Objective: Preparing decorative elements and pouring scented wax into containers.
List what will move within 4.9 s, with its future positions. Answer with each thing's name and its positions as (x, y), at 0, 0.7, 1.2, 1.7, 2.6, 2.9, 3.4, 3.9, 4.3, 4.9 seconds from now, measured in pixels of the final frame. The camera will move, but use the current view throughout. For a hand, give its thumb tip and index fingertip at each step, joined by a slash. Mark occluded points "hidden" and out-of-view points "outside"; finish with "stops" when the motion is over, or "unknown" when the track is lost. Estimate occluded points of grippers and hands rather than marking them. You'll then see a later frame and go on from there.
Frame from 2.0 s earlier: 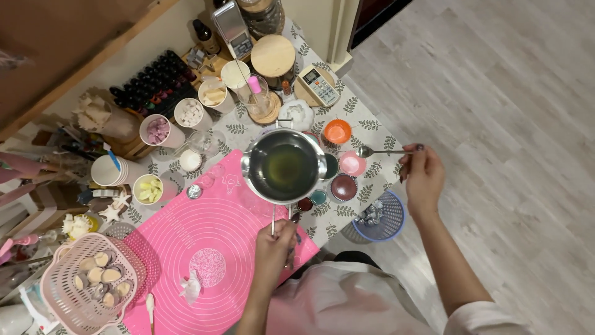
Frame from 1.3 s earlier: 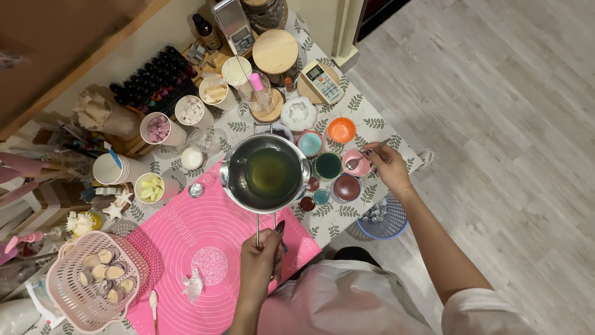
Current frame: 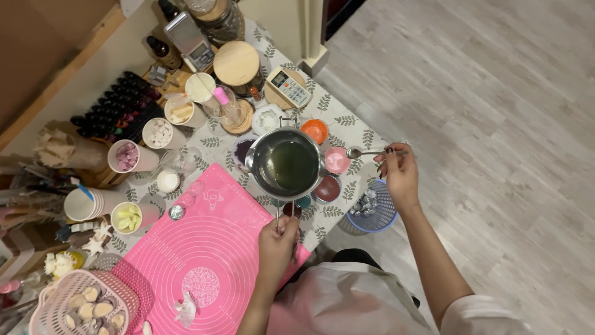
stainless steel melting pot: (285, 164) (307, 151) (312, 150) (312, 149) (310, 148) (310, 147) (311, 146) (312, 147) (313, 148) (316, 149)
long silver spoon: (370, 153) (369, 160) (362, 162) (360, 163) (361, 163) (360, 163) (361, 163) (363, 164) stops
left hand: (294, 218)/(293, 236) (308, 202)/(302, 221) (311, 199)/(307, 215) (309, 198)/(306, 212) (309, 197)/(304, 211) (309, 196)/(304, 210) stops
right hand: (390, 150)/(385, 149) (387, 160)/(379, 159) (375, 164)/(369, 160) (374, 165)/(368, 160) (373, 167)/(368, 160) (373, 166)/(368, 159) (374, 167)/(369, 160) stops

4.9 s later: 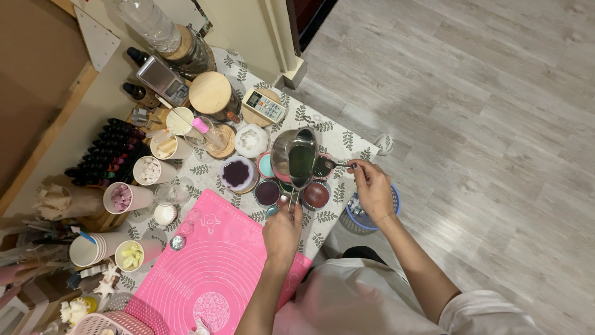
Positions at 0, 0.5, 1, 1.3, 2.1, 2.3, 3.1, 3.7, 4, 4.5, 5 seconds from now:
stainless steel melting pot: (295, 157) (294, 156) (291, 156) (294, 157) (297, 156) (298, 156) (300, 154) (302, 154) (305, 154) (305, 150) (304, 149)

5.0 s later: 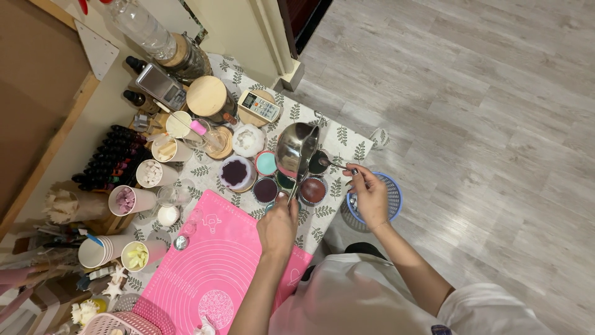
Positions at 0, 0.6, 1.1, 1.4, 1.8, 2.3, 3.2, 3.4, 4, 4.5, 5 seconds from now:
stainless steel melting pot: (297, 150) (300, 150) (299, 148) (298, 148) (298, 146) (297, 145) (294, 149) (295, 147) (290, 149) (286, 150) (236, 176)
long silver spoon: (338, 167) (337, 167) (335, 167) (335, 168) (335, 168) (335, 167) (335, 167) (334, 165) (338, 162) (340, 164) (350, 155)
left hand: (293, 201)/(287, 205) (292, 201)/(287, 205) (292, 199)/(286, 204) (292, 200)/(285, 204) (292, 198)/(286, 204) (291, 198)/(285, 204) (290, 200)/(284, 205) (291, 199)/(285, 205) (291, 199)/(287, 204) (293, 199)/(294, 212) (267, 221)/(278, 229)
right hand: (354, 172)/(347, 166) (349, 175)/(345, 167) (348, 176)/(342, 167) (347, 176)/(341, 167) (345, 176)/(340, 167) (345, 176)/(340, 167) (346, 176)/(340, 166) (346, 175)/(340, 165) (355, 173)/(347, 163) (360, 169)/(352, 163) (379, 160)/(370, 157)

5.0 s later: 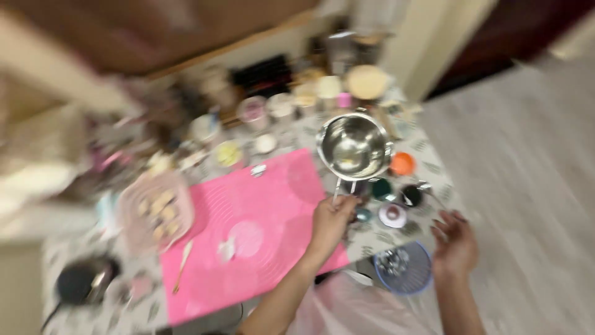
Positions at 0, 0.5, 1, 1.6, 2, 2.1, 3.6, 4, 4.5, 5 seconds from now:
stainless steel melting pot: (354, 147) (107, 232) outside outside (8, 303) (23, 289) (37, 287) (55, 292) stops
long silver spoon: (437, 200) (284, 190) (201, 231) (220, 216) (226, 202) (249, 185) (276, 154) (261, 174) (268, 182) (307, 169)
left hand: (352, 199)/(354, 211) (137, 289)/(179, 290) outside outside outside (57, 334)/outside (83, 324)/(108, 319) (90, 327)/(113, 329) outside (254, 190)/(234, 179)
right hand: (462, 221)/(454, 214) (309, 190)/(298, 187) (219, 234)/(214, 231) (233, 221)/(231, 213) (243, 209)/(239, 203) (265, 197)/(261, 189) (296, 155)/(289, 152) (281, 175)/(274, 172) (288, 187)/(281, 182) (332, 178)/(324, 172)

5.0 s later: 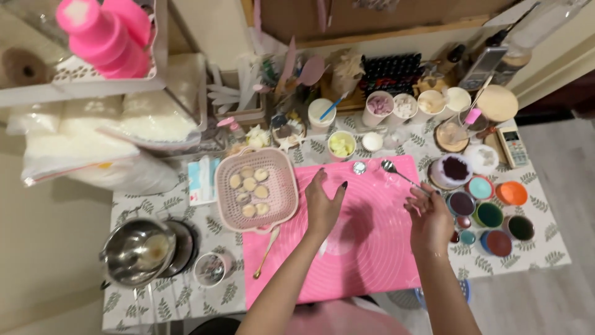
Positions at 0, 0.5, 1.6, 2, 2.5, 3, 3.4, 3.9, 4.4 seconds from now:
long silver spoon: (405, 179) (422, 188) (280, 205) (297, 212) (283, 211) (282, 212) (277, 214) (267, 219) (265, 220)
white paper cup for yellow wax pieces: (341, 145) (339, 149) (104, 291) (107, 277) (112, 265) (115, 259) (101, 264) (86, 277) (85, 276)
left hand: (343, 188)/(321, 171) (348, 162)/(323, 142) (128, 296)/(104, 274) (125, 290)/(110, 262) (119, 281)/(111, 249) (121, 275)/(117, 241) (128, 272)/(104, 246) (113, 281)/(92, 256) (106, 280)/(94, 259)
right hand: (437, 194)/(425, 186) (453, 199)/(440, 192) (309, 209)/(296, 205) (325, 221)/(313, 215) (312, 218)/(300, 213) (309, 219)/(297, 215) (305, 221)/(292, 215) (295, 223)/(284, 218) (292, 224)/(281, 219)

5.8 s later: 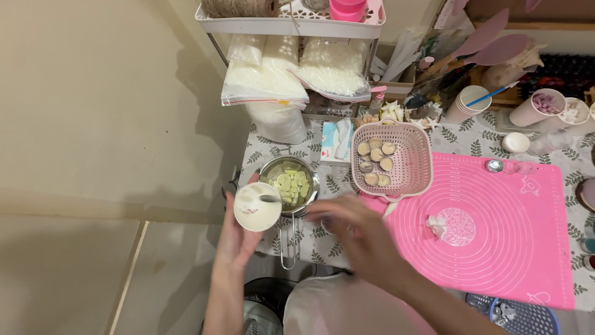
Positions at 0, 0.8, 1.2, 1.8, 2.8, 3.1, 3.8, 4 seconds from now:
long silver spoon: (293, 205) (265, 191) (282, 185) (327, 188) (343, 192) (411, 204) (499, 140) (486, 139)
white paper cup for yellow wax pieces: (257, 207) (253, 192) (257, 188) (264, 188) (265, 201) (364, 211) (483, 134) (483, 134)
left hand: (225, 193)/(255, 178) (234, 169)/(251, 189) (235, 169)/(256, 174) (263, 182)/(248, 173) (237, 192)/(262, 183) (345, 195)/(367, 192) (474, 182)/(463, 180) (448, 202)/(431, 188)
right hand: (333, 218)/(316, 208) (285, 219)/(266, 198) (301, 210)/(291, 195) (347, 203)/(339, 192) (391, 201)/(368, 195) (439, 198)/(423, 186) (509, 137)/(502, 139) (496, 132)/(491, 132)

